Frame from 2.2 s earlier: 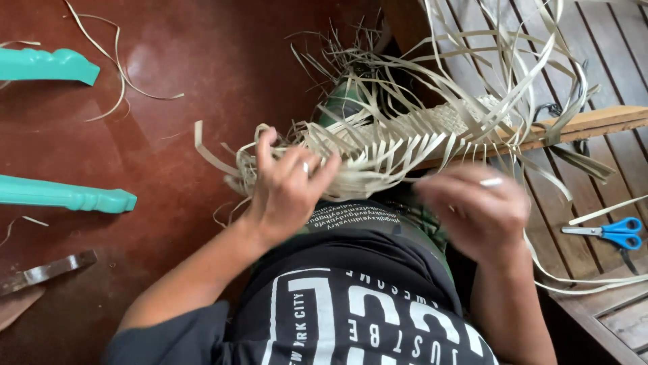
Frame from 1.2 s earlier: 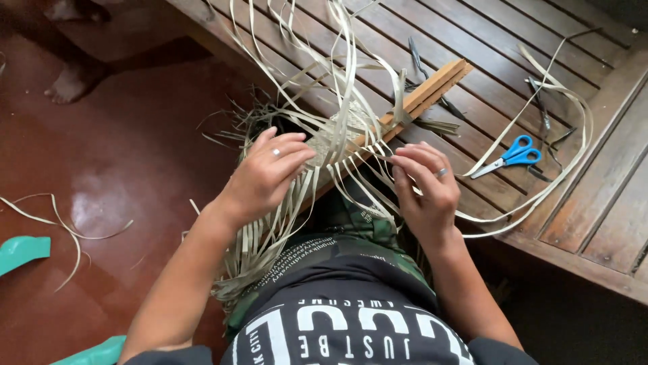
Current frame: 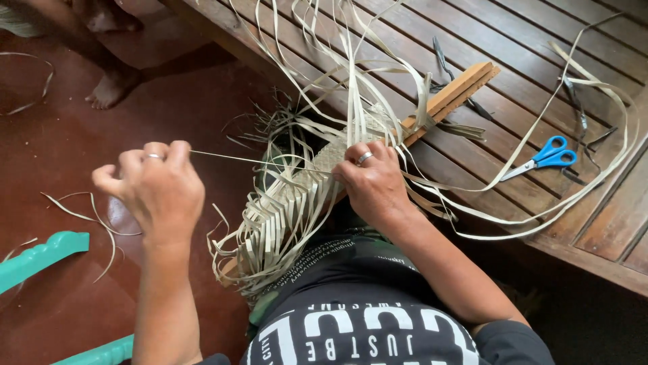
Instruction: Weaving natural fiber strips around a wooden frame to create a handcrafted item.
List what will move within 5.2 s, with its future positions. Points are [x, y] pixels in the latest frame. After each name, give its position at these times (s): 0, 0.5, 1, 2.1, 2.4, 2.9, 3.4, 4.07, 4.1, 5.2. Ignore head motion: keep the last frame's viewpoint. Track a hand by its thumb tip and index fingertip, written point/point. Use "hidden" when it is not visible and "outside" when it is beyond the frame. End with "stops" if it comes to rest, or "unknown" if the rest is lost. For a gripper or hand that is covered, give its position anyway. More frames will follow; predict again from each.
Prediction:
woven fiber strips on wooden frame: [326, 174] [347, 167] [345, 168] [340, 170] [337, 178] [340, 179] [334, 175] [333, 181] [335, 182] [343, 179]
left hand: [179, 163]/[190, 158] [354, 171]/[342, 164] [350, 158]/[337, 164] [368, 171]/[347, 172] [364, 153]/[346, 152] [411, 215]/[427, 198] [391, 199]/[405, 180] [384, 179]/[403, 171] [378, 180]/[396, 170] [332, 138]/[339, 140]
right hand: [334, 175]/[339, 172] [403, 172]/[394, 164] [367, 210]/[359, 199] [453, 272]/[459, 281] [461, 232]/[459, 230] [413, 152]/[409, 143] [392, 142]/[388, 140] [395, 165]/[398, 155] [397, 163]/[399, 155] [399, 165]/[400, 166]

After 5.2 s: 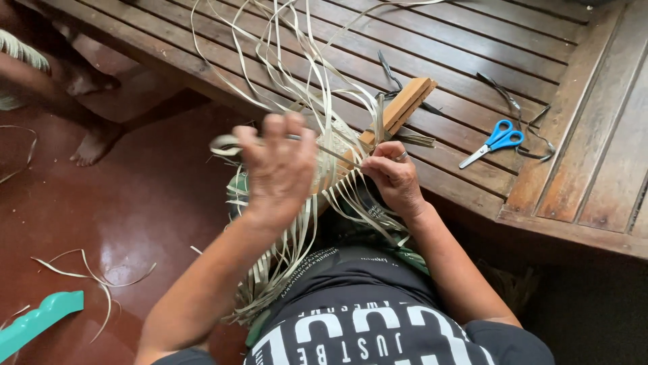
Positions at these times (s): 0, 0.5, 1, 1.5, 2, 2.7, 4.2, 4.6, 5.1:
woven fiber strips on wooden frame: [312, 185] [308, 188] [318, 181] [315, 184] [314, 184] [311, 180] [321, 173] stops
left hand: [294, 148]/[300, 148] [337, 153]/[343, 150] [347, 161]/[348, 160] [351, 170]/[343, 168] [349, 170]/[350, 168] [342, 163]/[346, 168] [348, 161]/[343, 157] [349, 161]/[348, 158] [355, 160]/[352, 163]
right hand: [363, 165]/[364, 165] [357, 164]/[357, 163] [383, 157]/[382, 150] [366, 159]/[367, 156] [356, 156]/[356, 154] [364, 164]/[367, 153] [376, 148]/[384, 135] [355, 147]/[355, 145] [363, 183]/[368, 180]

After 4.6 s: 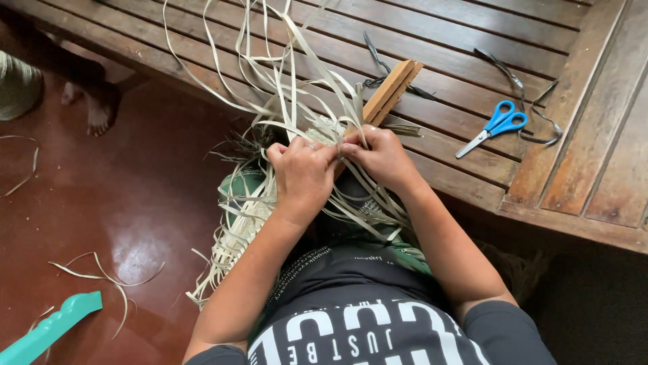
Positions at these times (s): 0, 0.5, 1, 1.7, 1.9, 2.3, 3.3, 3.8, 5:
left hand: [336, 162]/[334, 159] [342, 162]/[340, 164] [341, 156]/[337, 162] [343, 157]/[341, 157] [342, 159]/[338, 158] [344, 159]/[341, 163] [348, 153]/[341, 152] stops
right hand: [341, 148]/[341, 145] [351, 187]/[356, 183] [348, 167]/[348, 164] [347, 148]/[352, 146] [361, 146]/[368, 146] [363, 173]/[374, 166] [357, 149]/[353, 147] [350, 150]/[356, 146] [347, 180]/[353, 147]

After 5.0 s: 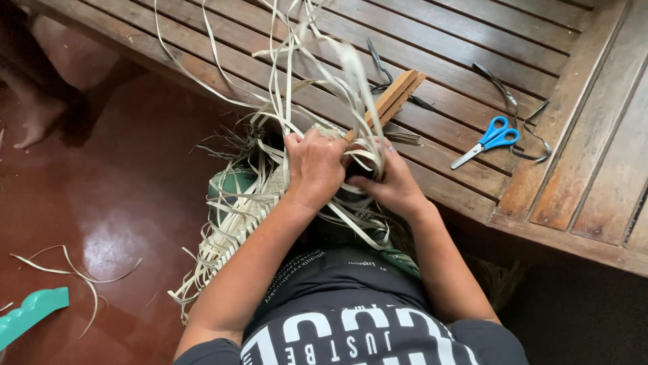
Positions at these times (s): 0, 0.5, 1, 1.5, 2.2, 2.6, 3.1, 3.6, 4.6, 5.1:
left hand: [351, 156]/[342, 157] [341, 157]/[341, 160] [347, 158]/[349, 159] [350, 153]/[349, 155] outside [352, 161]/[344, 161] [351, 157]/[343, 162] [356, 130]/[346, 135] [298, 180]/[288, 187] [367, 215]/[365, 219]
right hand: [346, 183]/[354, 150] [361, 165]/[367, 159] [370, 193]/[363, 183] [398, 180]/[386, 165] [366, 203]/[362, 198] [364, 164]/[364, 154] [399, 123]/[391, 132] [345, 172]/[346, 167] [361, 177]/[362, 174] [352, 152]/[354, 148]

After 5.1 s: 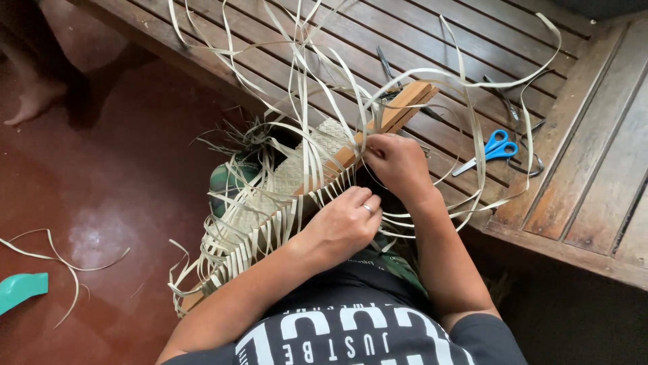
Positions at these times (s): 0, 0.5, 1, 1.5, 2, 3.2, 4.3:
woven fiber strips on wooden frame: [299, 182] [302, 183] [309, 182] [302, 183] [302, 183] [286, 181] [301, 177]
left hand: [376, 211]/[374, 216] [349, 185]/[368, 172] [188, 194]/[187, 176] [351, 157]/[347, 156] [348, 160]/[346, 164] [349, 152]/[348, 152] [343, 160]/[344, 159]
right hand: [363, 152]/[365, 148] [363, 152]/[364, 145] [360, 165]/[360, 159] [362, 161]/[361, 158] [363, 159]/[362, 156] [356, 161]/[359, 159] [357, 165]/[361, 156]

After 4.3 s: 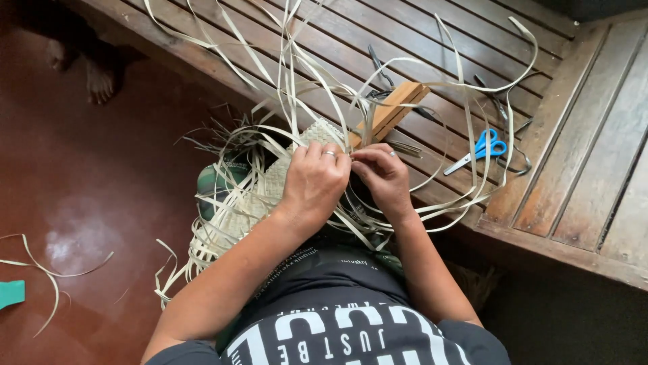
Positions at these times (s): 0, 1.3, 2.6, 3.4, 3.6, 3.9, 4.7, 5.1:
woven fiber strips on wooden frame: [294, 177] [295, 178] [295, 176] [297, 176] [299, 176] [299, 178] [306, 172] [304, 174]
left hand: [336, 160]/[337, 158] [342, 172]/[338, 175] [334, 155]/[329, 156] [342, 166]/[337, 168] [344, 166]/[340, 169] [344, 164]/[344, 161] [346, 162]/[345, 164] [346, 159]/[341, 161]
right hand: [350, 164]/[354, 155] [352, 166]/[358, 156] [351, 179]/[352, 173] [350, 182]/[349, 176] [358, 164]/[357, 163] [362, 160]/[370, 154] [368, 171]/[381, 165] [353, 170]/[352, 164]

